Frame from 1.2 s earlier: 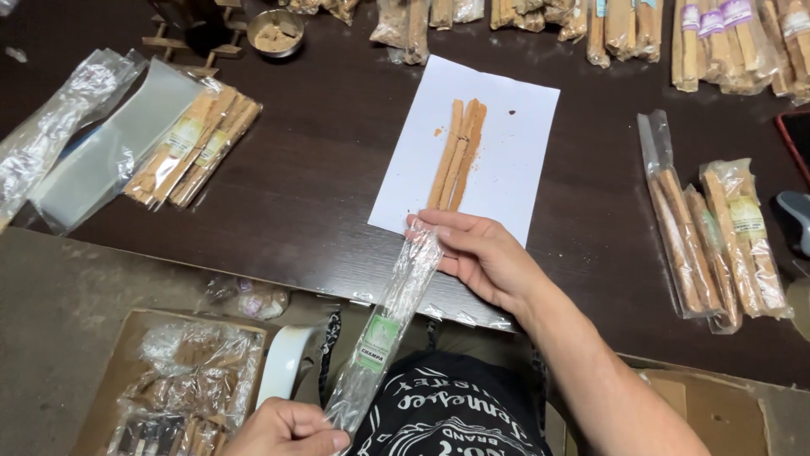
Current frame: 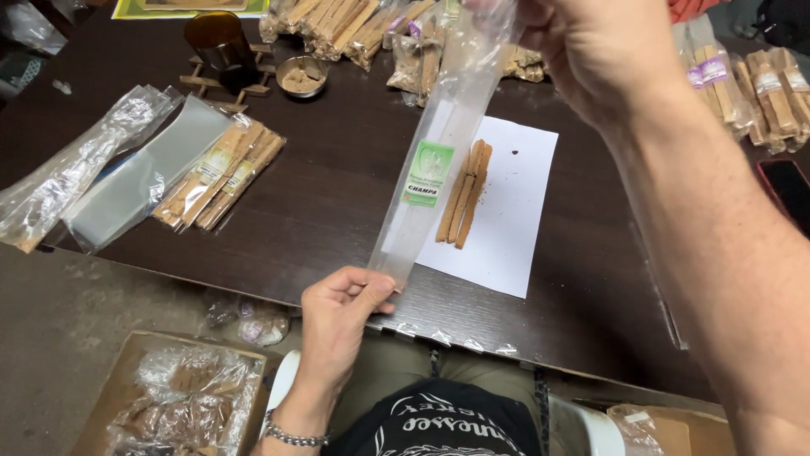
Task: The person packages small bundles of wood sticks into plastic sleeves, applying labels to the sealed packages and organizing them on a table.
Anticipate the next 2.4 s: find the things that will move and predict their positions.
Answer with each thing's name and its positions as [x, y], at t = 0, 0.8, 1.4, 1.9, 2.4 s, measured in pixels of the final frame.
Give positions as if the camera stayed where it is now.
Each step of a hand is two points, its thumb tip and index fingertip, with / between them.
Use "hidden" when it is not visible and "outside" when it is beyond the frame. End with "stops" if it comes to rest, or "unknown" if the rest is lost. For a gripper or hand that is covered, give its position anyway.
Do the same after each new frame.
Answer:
empty clear plastic sleeve with green label: [439, 146] [335, 186] stops
left hand: [390, 280]/[393, 280] [287, 244]/[223, 212] [306, 247]/[302, 235] [125, 225]/[112, 204] [216, 124]/[211, 118]

